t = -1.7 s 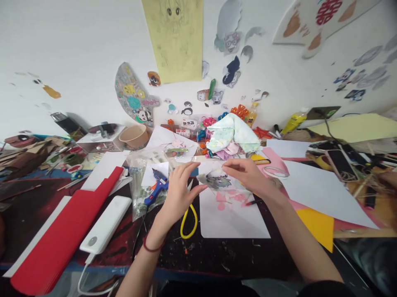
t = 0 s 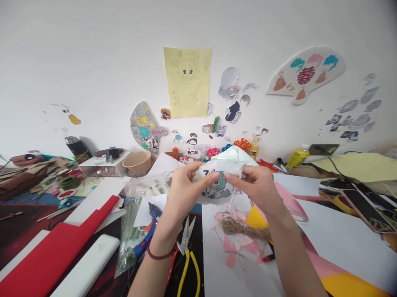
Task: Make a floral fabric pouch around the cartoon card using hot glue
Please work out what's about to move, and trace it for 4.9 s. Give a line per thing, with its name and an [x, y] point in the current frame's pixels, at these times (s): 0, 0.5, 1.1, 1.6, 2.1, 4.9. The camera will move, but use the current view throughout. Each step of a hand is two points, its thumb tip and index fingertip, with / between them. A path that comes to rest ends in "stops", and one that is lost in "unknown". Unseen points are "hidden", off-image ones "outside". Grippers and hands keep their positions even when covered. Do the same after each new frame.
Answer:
floral fabric piece with cartoon card: [218, 182] [212, 187] [217, 186] [214, 189] [210, 176] [221, 171]
left hand: [220, 173]/[216, 172] [213, 178]/[201, 187] [218, 179]/[215, 180] [212, 173]/[203, 188] [211, 174]/[199, 182] unknown
right hand: [225, 175]/[235, 186] [217, 179]/[221, 181] [215, 184]/[218, 179] [211, 187]/[213, 180] [213, 180]/[217, 186] [229, 167]/[232, 172]

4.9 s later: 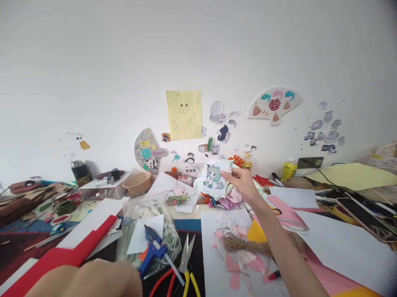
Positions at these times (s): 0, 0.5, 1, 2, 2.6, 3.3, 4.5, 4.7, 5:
floral fabric piece with cartoon card: [214, 178] [210, 179] [216, 177] [204, 189] [207, 186] [202, 185] [214, 179] [221, 174] [234, 167]
scissors with red and yellow handles: [184, 271] [184, 271] [184, 271] [184, 271] [184, 271] [184, 271] [182, 275] [186, 266] [193, 257]
right hand: [220, 173]/[224, 178] [218, 174]/[225, 182] [217, 174]/[232, 183] [206, 183]/[220, 192] [216, 174]/[223, 180] [209, 179]/[205, 175] [216, 174]/[227, 179] [223, 171]/[237, 178] [239, 164]/[242, 167]

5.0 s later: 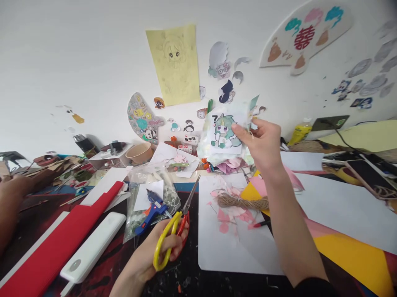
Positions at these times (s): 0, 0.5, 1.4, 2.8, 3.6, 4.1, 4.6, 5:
floral fabric piece with cartoon card: [226, 132] [226, 141] [217, 142] [212, 140] [206, 152] [207, 155] [210, 152] [221, 138]
scissors with red and yellow handles: [182, 216] [185, 127] [164, 127] [168, 130] [173, 130] [180, 130] [187, 131] [173, 129]
left hand: [188, 241]/[184, 235] [208, 135]/[202, 139] [198, 133]/[184, 132] [201, 129]/[185, 133] [204, 133]/[207, 137] unknown
right hand: [231, 128]/[237, 132] [235, 127]/[234, 132] [231, 128]/[240, 145] [225, 135]/[228, 147] [210, 147]/[215, 157] [206, 152]/[208, 160] [211, 152]/[214, 161] [232, 130]/[235, 139]

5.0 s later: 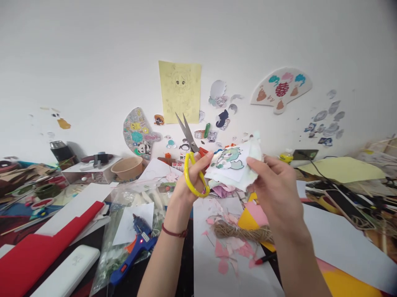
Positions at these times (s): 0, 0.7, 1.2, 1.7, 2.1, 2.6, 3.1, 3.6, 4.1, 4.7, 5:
floral fabric piece with cartoon card: [233, 163] [220, 165] [222, 166] [229, 166] [233, 151] [224, 165] [245, 165] [234, 167] [230, 170] [245, 248] [236, 285]
scissors with red and yellow handles: [194, 151] [197, 152] [211, 157] [212, 154] [201, 151] [190, 150] [213, 156] [210, 153] [179, 149] [188, 228] [176, 238]
left hand: [217, 152]/[217, 161] [223, 162]/[207, 158] [227, 168]/[208, 157] [230, 165]/[206, 157] [218, 153]/[195, 152] [211, 152]/[197, 151] [232, 165]/[207, 156] [228, 160]/[203, 155] [187, 153]/[171, 147] [205, 237]/[196, 226] [200, 242]/[191, 231]
right hand: [245, 157]/[247, 166] [230, 167]/[224, 161] [229, 170]/[230, 161] [241, 154]/[232, 146] [241, 157]/[262, 127] [236, 164]/[246, 136] [238, 168]/[249, 137] [237, 169]/[241, 140] [237, 164]/[238, 148] [267, 240]/[256, 202] [251, 269]/[245, 236]

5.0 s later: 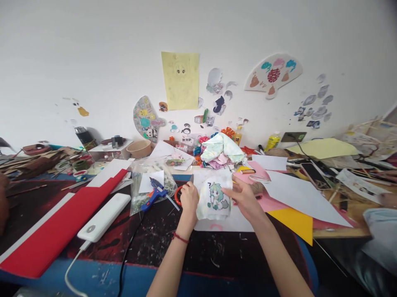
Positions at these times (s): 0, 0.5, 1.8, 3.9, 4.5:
floral fabric piece with cartoon card: [215, 199] [200, 194] [188, 207] stops
blue hot glue gun: [156, 191] [157, 191] [147, 202] [154, 216] [154, 211]
left hand: [197, 192]/[191, 187] [158, 197]/[152, 194] [148, 203]/[148, 217] [154, 214]/[152, 234] [156, 209]/[154, 228]
right hand: [222, 189]/[223, 179] [204, 185]/[205, 178] [185, 194]/[180, 193] [182, 199]/[180, 197] [184, 203]/[184, 198]

